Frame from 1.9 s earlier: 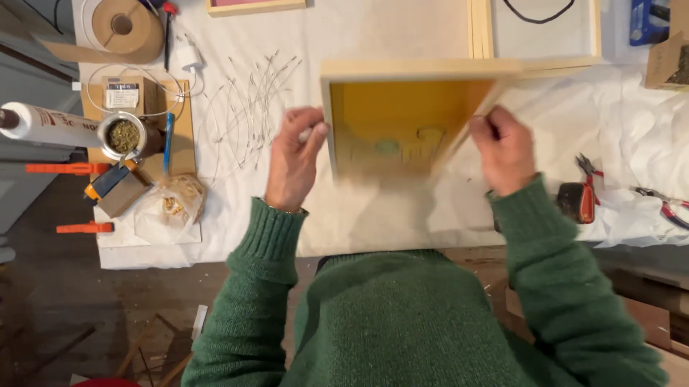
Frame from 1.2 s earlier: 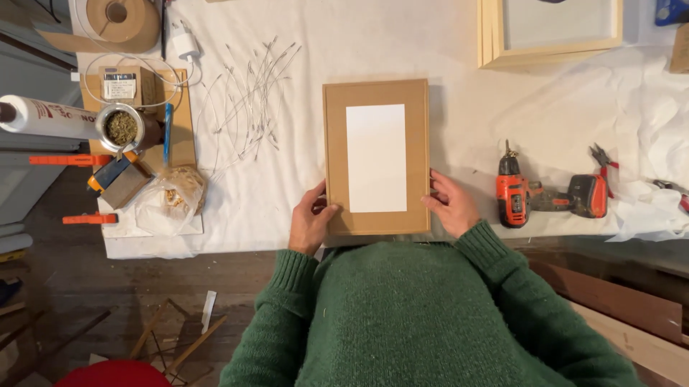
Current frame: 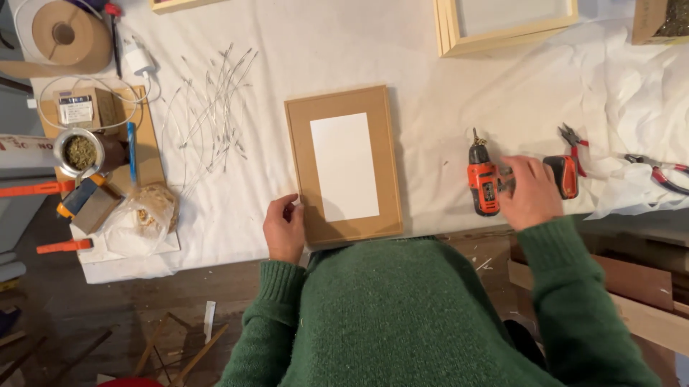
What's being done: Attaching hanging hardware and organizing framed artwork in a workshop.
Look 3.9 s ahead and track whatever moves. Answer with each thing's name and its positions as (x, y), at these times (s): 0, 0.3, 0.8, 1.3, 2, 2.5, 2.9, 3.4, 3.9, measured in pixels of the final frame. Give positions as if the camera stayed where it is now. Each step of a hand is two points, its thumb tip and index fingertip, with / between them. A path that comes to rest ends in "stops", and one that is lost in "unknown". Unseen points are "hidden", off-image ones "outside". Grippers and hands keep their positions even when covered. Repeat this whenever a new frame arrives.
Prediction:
orange and black cordless drill: (484, 186) (485, 186) (492, 187) (512, 198) (520, 202) (508, 209) (494, 217) (479, 240) (468, 234)
left hand: (302, 208)/(298, 199) (403, 183)/(402, 174) (443, 168)/(439, 165) (430, 179)/(427, 174) (436, 187)/(436, 179) (396, 195)/(399, 180) (245, 179)/(242, 177) (225, 122)/(222, 124) (281, 170)/(287, 166)
right hand: (507, 194)/(503, 162) (510, 199)/(499, 164) (514, 204)/(509, 164) (495, 219)/(494, 207) (504, 225)/(502, 207) (494, 230)/(488, 225) (477, 234)/(473, 231) (456, 248)/(453, 246) (444, 241)/(444, 235)

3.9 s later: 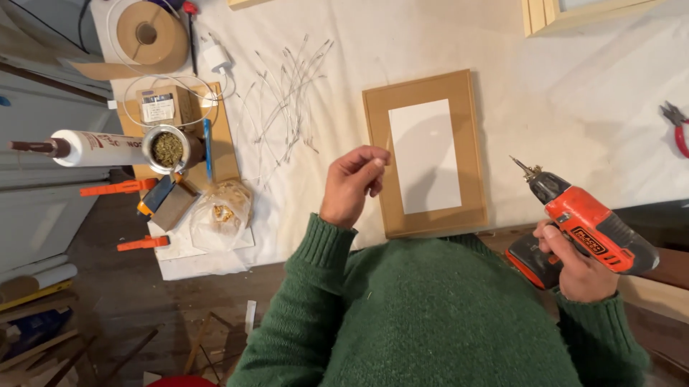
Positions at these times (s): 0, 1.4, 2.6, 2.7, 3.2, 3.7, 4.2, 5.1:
orange and black cordless drill: (588, 224) (601, 226) (575, 232) (572, 231) (567, 234) (515, 249) (435, 288) (418, 281)
thin metal hanging wire with looped ends: (386, 151) (469, 147) (496, 154) (500, 153) (465, 162) (443, 184) (415, 222) (421, 216)
left hand: (376, 163)/(384, 158) (438, 157)/(449, 150) (457, 176)/(466, 164) (457, 177)/(465, 165) (449, 182)/(455, 165) (415, 201)/(425, 194) (391, 232)/(375, 231) (386, 222)/(377, 227)
right hand: (551, 232)/(549, 226) (552, 235)/(550, 215) (525, 242)/(530, 219) (524, 243)/(527, 222) (519, 244)/(520, 217) (495, 268)/(490, 240) (444, 290)/(435, 265) (425, 285)/(424, 258)

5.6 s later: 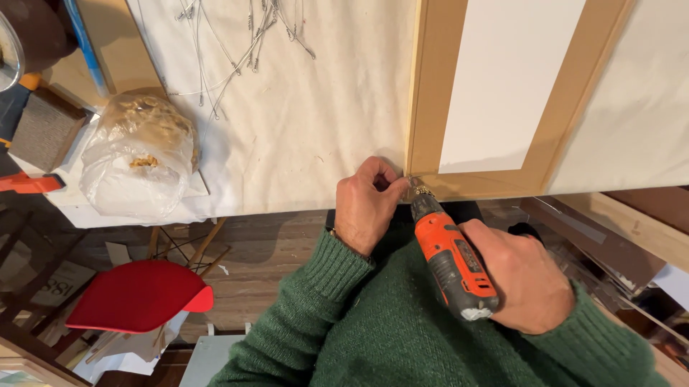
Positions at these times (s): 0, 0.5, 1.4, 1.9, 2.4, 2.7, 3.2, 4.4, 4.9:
orange and black cordless drill: (450, 259) (460, 252) (459, 253) (457, 253) (458, 252) (458, 251) (454, 246) (645, 272) outside
thin metal hanging wire with looped ends: (461, 177) (459, 179) (475, 172) (473, 177) (462, 188) (469, 189) (494, 185) (442, 171) (442, 171)
left hand: (408, 180)/(390, 183) (407, 182)/(399, 169) (412, 189)/(414, 174) (410, 187)/(412, 174) (411, 188)/(412, 174) (412, 188)/(412, 174) (410, 187)/(413, 170) (603, 220)/(588, 215) (659, 193)/(653, 195)
right hand: (455, 273)/(461, 245) (463, 266)/(470, 233) (461, 271)/(466, 236) (460, 269)/(466, 239) (460, 269)/(466, 238) (460, 270)/(466, 241) (455, 266)/(460, 236) (665, 270)/(670, 237) outside

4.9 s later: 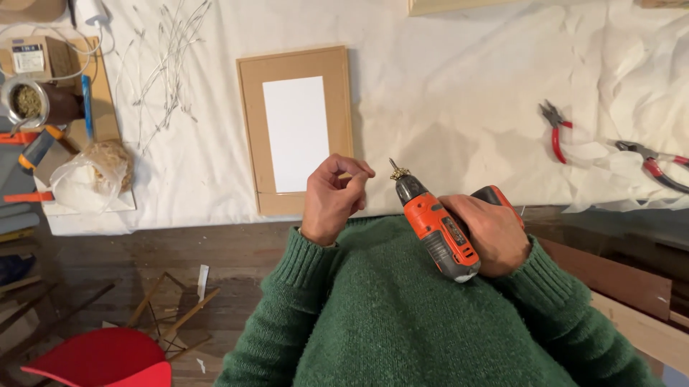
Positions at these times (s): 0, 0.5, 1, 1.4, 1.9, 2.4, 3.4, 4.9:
orange and black cordless drill: (436, 230) (466, 239) (467, 243) (437, 250) (404, 261) (379, 270) (366, 267) (356, 264)
left hand: (363, 176)/(357, 176) (393, 175)/(380, 160) (386, 189)/(393, 181) (334, 183)/(330, 169) (334, 190)/(331, 180) (340, 188)/(339, 184) stops
right hand: (445, 233)/(439, 202) (469, 241)/(457, 214) (469, 256)/(454, 227) (439, 260)/(431, 231) (403, 270)/(403, 243) (380, 274)/(384, 245) (369, 282)/(375, 246) (365, 271)/(369, 239)

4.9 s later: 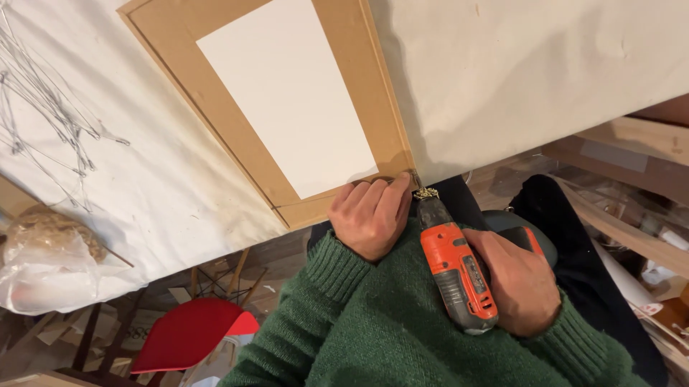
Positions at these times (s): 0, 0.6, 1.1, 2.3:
orange and black cordless drill: (453, 269) (457, 262) (460, 261) (476, 255)
thin metal hanging wire with looped ends: (332, 190) (320, 194) (318, 193) (306, 185)
left hand: (407, 183)/(402, 176) (403, 175)/(398, 169) (403, 176)/(398, 169) (401, 168)/(395, 165)
right hand: (467, 272)/(461, 231) (468, 265)/(461, 222) (472, 270)/(464, 227) (482, 268)/(481, 236)

